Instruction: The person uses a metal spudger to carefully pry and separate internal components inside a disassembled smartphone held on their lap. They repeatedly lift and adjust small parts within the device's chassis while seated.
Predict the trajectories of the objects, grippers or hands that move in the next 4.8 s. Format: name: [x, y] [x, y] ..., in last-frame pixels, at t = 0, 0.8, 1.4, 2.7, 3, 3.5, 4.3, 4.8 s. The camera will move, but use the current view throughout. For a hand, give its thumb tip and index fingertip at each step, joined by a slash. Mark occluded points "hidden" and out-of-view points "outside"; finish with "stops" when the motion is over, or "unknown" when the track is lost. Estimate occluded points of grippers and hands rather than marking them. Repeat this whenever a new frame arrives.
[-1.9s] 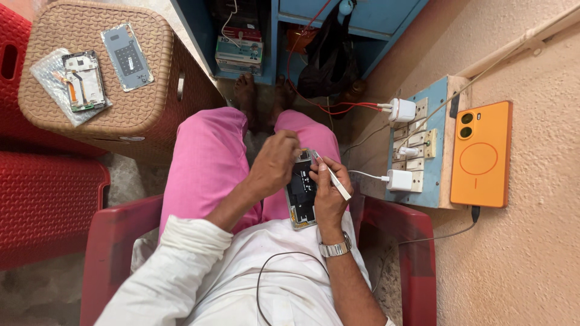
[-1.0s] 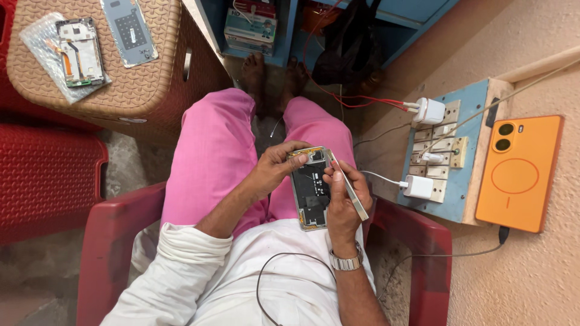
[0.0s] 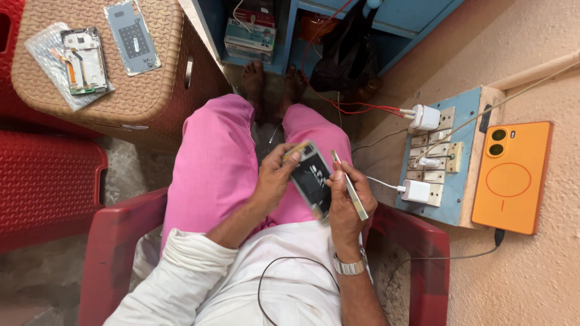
opened smartphone with exposed black battery: [312, 179] [332, 175] [333, 174] [332, 175] [333, 175] stops
flat metal spudger: [350, 187] [324, 185] [331, 182] [312, 193] [311, 192] [319, 188] [310, 190] [324, 191]
left hand: [299, 150]/[304, 145] [302, 165]/[307, 153] [304, 165]/[310, 151] [304, 165]/[307, 150] [302, 164]/[306, 150] [306, 167]/[307, 151] stops
right hand: [338, 173]/[342, 163] [313, 174]/[315, 160] [316, 170]/[318, 159] [305, 182]/[306, 168] [302, 181]/[301, 167] [308, 174]/[311, 162] [303, 178]/[305, 167] [316, 176]/[319, 165]

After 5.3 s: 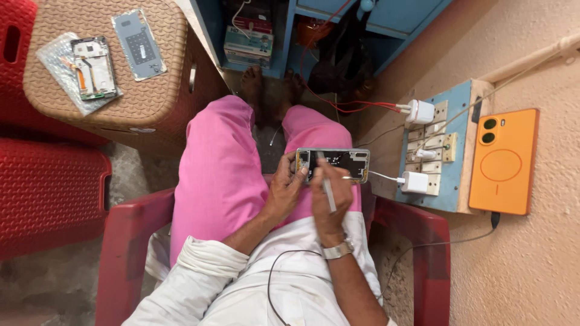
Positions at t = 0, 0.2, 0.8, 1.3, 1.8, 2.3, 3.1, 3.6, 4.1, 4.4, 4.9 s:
flat metal spudger: [326, 182] [316, 185] [312, 183] [310, 183] [322, 181] [320, 183] [318, 184] [316, 183] [311, 183] stops
left hand: [307, 164]/[303, 149] [306, 164]/[304, 148] [305, 162]/[304, 147] [304, 163]/[303, 146] [308, 161]/[305, 145] [309, 161]/[307, 137] stops
right hand: [318, 170]/[322, 157] [310, 174]/[312, 163] [305, 172]/[307, 160] [301, 172]/[305, 160] [313, 170]/[316, 158] [310, 176]/[310, 162] [308, 176]/[306, 163] [307, 175]/[305, 162] stops

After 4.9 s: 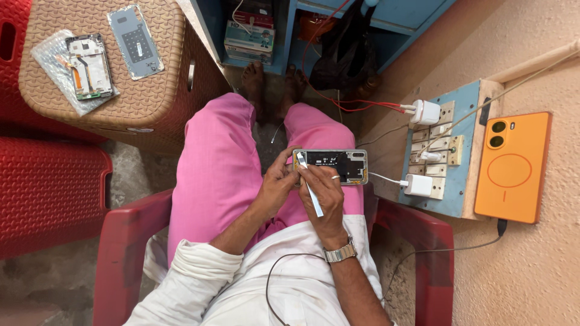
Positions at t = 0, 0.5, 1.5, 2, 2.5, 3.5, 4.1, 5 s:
flat metal spudger: [310, 187] [307, 186] [335, 174] [335, 173] [336, 174] [342, 164] [334, 178] [321, 180]
left hand: [305, 164]/[304, 139] [303, 166]/[306, 140] [301, 158]/[302, 152] [306, 157]/[302, 147] [302, 158]/[304, 153] [306, 138]/[303, 132] [311, 155]/[314, 143] [308, 158]/[311, 146]
right hand: [304, 180]/[301, 166] [301, 179]/[299, 165] [326, 165]/[328, 151] [326, 163]/[329, 150] [328, 163]/[328, 149] [333, 153]/[332, 140] [319, 171]/[322, 156] [312, 176]/[311, 164]

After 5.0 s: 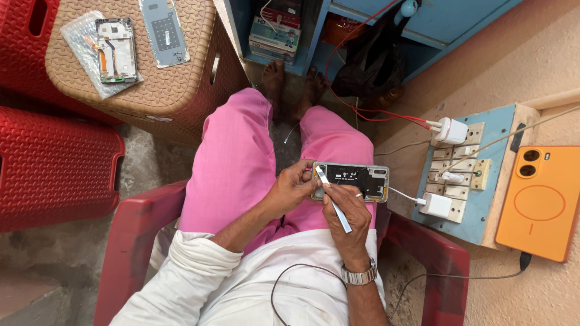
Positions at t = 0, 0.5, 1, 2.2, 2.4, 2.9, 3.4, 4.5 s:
left hand: [322, 177]/[326, 166] [321, 178]/[325, 166] [321, 178]/[327, 164] [322, 180]/[326, 160] [320, 180]/[325, 161] [321, 181]/[326, 162] [320, 180]/[325, 162] [318, 163]/[320, 158]
right hand: [325, 197]/[326, 185] [325, 196]/[326, 183] [324, 198]/[324, 184] [328, 199]/[328, 185] [326, 198]/[327, 184] [326, 196]/[327, 183] [323, 197]/[323, 182] [333, 190]/[335, 177]

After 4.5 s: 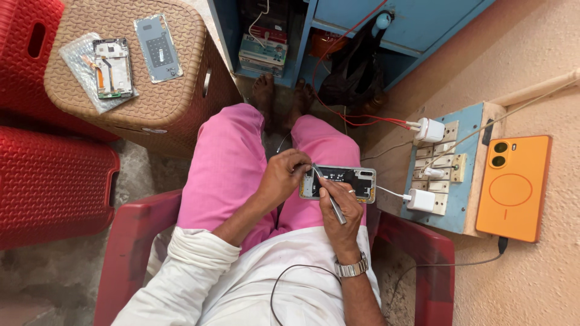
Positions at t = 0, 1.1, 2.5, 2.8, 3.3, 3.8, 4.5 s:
left hand: [308, 167]/[309, 163] [282, 151]/[276, 139] [312, 179]/[313, 170] stops

